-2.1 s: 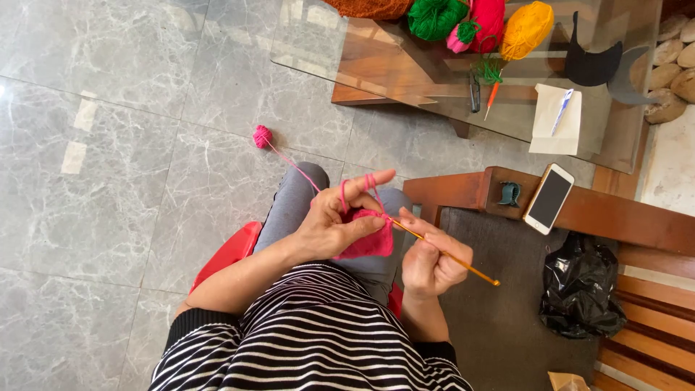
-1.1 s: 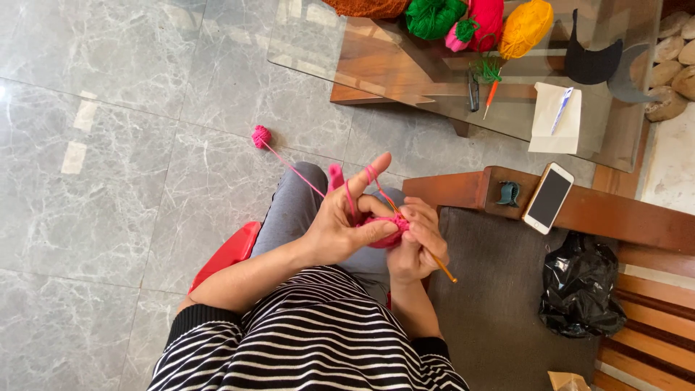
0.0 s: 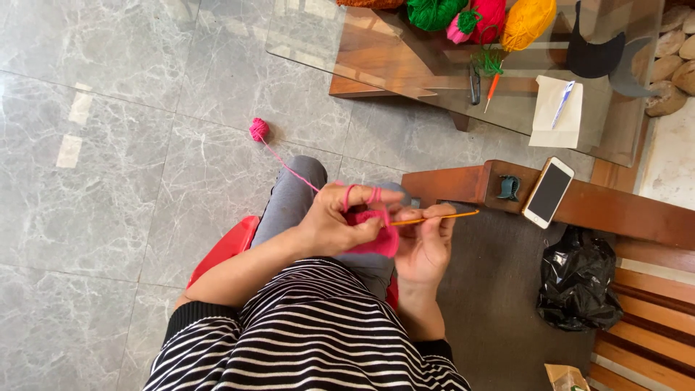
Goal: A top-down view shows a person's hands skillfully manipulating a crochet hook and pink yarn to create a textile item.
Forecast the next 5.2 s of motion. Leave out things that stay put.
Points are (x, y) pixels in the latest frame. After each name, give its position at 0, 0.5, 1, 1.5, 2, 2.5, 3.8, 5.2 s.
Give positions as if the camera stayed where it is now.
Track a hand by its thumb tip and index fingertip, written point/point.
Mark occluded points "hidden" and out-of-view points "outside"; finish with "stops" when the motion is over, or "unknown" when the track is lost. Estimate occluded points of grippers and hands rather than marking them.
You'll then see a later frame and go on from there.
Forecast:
gold crochet hook: (432, 218) (447, 219) (435, 223) (437, 258) (450, 220) (456, 252) outside (390, 384)
pink crocheted piece: (374, 236) (386, 240) (392, 238) (376, 236) (382, 238) (365, 246) (310, 378) (331, 373)
small pink yarn ball: (258, 129) (258, 129) (268, 137) (275, 141) stops
left hand: (387, 222)/(400, 198) (382, 208)/(366, 204) (391, 214)/(390, 136) (410, 230)/(386, 142) (399, 235)/(393, 154) (385, 242)/(388, 169) (331, 382)/(346, 298) (342, 366)/(350, 312)
right hand: (434, 222)/(426, 220) (454, 221)/(446, 219) (444, 221)/(435, 221) (430, 246)/(433, 249) (459, 223)/(450, 218) (450, 250)/(444, 245) outside (378, 378)/(378, 370)

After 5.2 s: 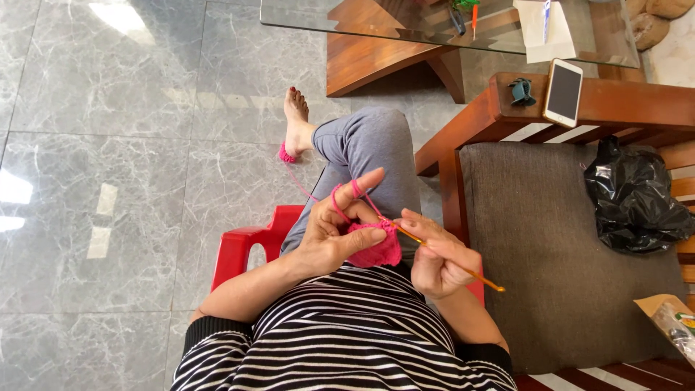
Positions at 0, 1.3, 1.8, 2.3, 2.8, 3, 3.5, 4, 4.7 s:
gold crochet hook: (445, 255) (414, 252) (408, 249) (444, 259) (445, 247) (446, 234) (455, 228) (454, 236) (448, 219)
pink crocheted piece: (375, 247) (376, 253) (375, 255) (365, 250) (344, 272) (374, 255) (384, 246) (392, 250) (378, 250)
left hand: (385, 236)/(379, 171) (393, 249)/(374, 161) (393, 249)/(382, 171) (379, 237)/(382, 176) (364, 257)/(396, 229) (390, 255)/(396, 208) (380, 219)/(373, 214) (396, 260)/(369, 154) (394, 245)/(388, 179)
right hand: (429, 250)/(427, 247) (398, 249)/(398, 249) (403, 243)/(395, 247) (432, 256)/(429, 252) (444, 252)/(438, 248) (445, 240)/(441, 235) (459, 230)/(455, 229) (450, 237)/(451, 236) (454, 222)/(448, 218)

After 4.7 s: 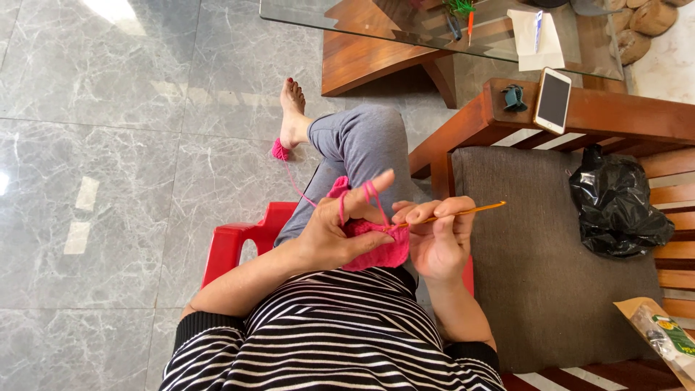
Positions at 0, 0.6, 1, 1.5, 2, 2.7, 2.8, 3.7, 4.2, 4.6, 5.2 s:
gold crochet hook: (445, 216) (448, 229) (449, 244) (451, 236) (417, 242) (446, 222) (448, 223) (436, 254) (412, 255) (410, 253) (448, 232)
pink crocheted piece: (376, 245) (371, 247) (372, 246) (374, 246) (376, 246) (377, 246) (376, 247) (374, 244) (371, 234) (367, 249) (367, 259)
left hand: (393, 240)/(389, 175) (382, 235)/(390, 179) (384, 231)/(394, 186) (388, 234)/(384, 170) (389, 243)/(374, 180) (389, 236)/(386, 180) (390, 234)/(391, 183) (376, 225)/(382, 176) (375, 222)/(378, 174) (390, 241)/(377, 159) (384, 246)/(398, 186)
right hand: (451, 219)/(445, 216) (447, 230)/(443, 227) (436, 239)/(435, 239) (442, 227)/(429, 234) (398, 236)/(396, 232) (449, 225)/(444, 225) (449, 228)/(445, 225) (420, 246)/(410, 246) (393, 244)/(394, 239) (400, 248)/(397, 250) (445, 233)/(443, 233)

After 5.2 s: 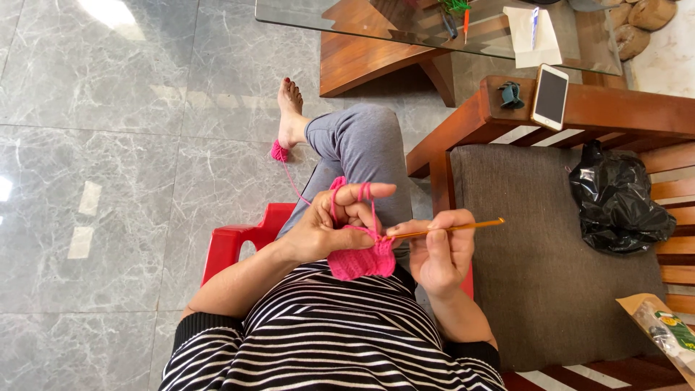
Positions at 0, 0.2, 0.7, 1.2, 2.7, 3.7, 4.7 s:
gold crochet hook: (442, 229) (425, 235) (400, 242) (406, 242) (430, 228) (429, 232) (432, 255)
pink crocheted piece: (362, 257) (377, 250) (366, 241) (366, 242) (360, 264) (381, 244) (356, 250)
left hand: (378, 244)/(392, 184) (387, 247)/(392, 190) (387, 231)/(379, 175) (392, 240)/(386, 181) (376, 251)/(396, 215) (391, 281)/(359, 156) (374, 235)/(362, 154)
right hand: (439, 231)/(438, 230) (418, 233)/(421, 233) (386, 231)/(385, 235) (390, 237)/(389, 234) (433, 231)/(429, 226) (430, 235)/(429, 231) (417, 248)/(415, 244)

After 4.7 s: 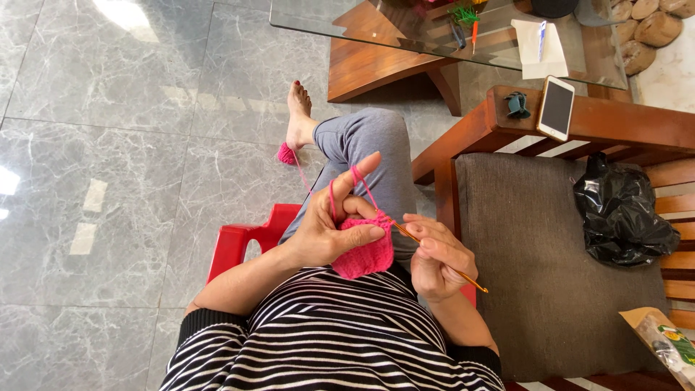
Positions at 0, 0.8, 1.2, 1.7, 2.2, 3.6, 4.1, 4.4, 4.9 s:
gold crochet hook: (438, 256) (446, 248) (438, 249) (443, 249) (443, 253) (451, 243) (421, 220) (436, 211) (440, 231)
pink crocheted piece: (363, 249) (359, 252) (340, 258) (353, 253) (363, 248) (347, 256) (373, 246) (366, 246) (383, 240)
left hand: (381, 234)/(372, 155) (382, 238)/(388, 172) (364, 233)/(390, 182) (383, 237)/(389, 176) (388, 233)/(389, 178) (377, 235)/(389, 196) (399, 242)/(399, 184) (389, 234)/(389, 219) (396, 267)/(390, 163)
right hand: (423, 249)/(421, 246) (437, 245)/(437, 242) (430, 249)/(430, 247) (433, 246)/(434, 245) (434, 252)/(434, 247) (444, 246)/(447, 243) (418, 223)/(416, 220) (438, 212)/(434, 210) (437, 233)/(435, 232)

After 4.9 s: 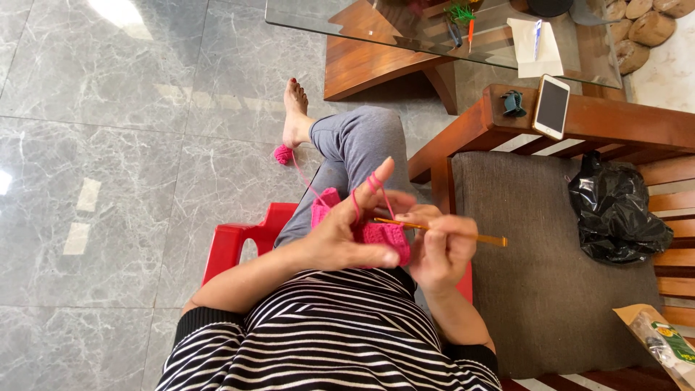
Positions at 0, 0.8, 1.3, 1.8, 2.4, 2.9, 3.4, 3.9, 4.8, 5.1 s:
gold crochet hook: (439, 230) (446, 237) (447, 232) (417, 231) (409, 207) (438, 193) (424, 144) (426, 135) (498, 225) (523, 258)
pink crocheted piece: (381, 240) (351, 249) (342, 258) (354, 255) (367, 229) (367, 234) (361, 194) (364, 192) (398, 219) (408, 227)
left hand: (394, 267)/(388, 163) (383, 237)/(390, 170) (370, 238)/(387, 205) (398, 251)/(391, 164) (398, 230)/(366, 151) (376, 241)/(394, 177) (394, 189)/(381, 132) (363, 188)/(356, 127) (359, 254)/(373, 264) (365, 284)/(410, 317)
right hand: (435, 233)/(434, 231) (440, 240)/(436, 235) (446, 236)/(442, 233) (414, 236)/(410, 232) (405, 206)/(401, 207) (438, 191)/(433, 190) (420, 140)/(416, 141) (424, 132)/(422, 132) (486, 239)/(489, 253) (520, 269)/(507, 265)

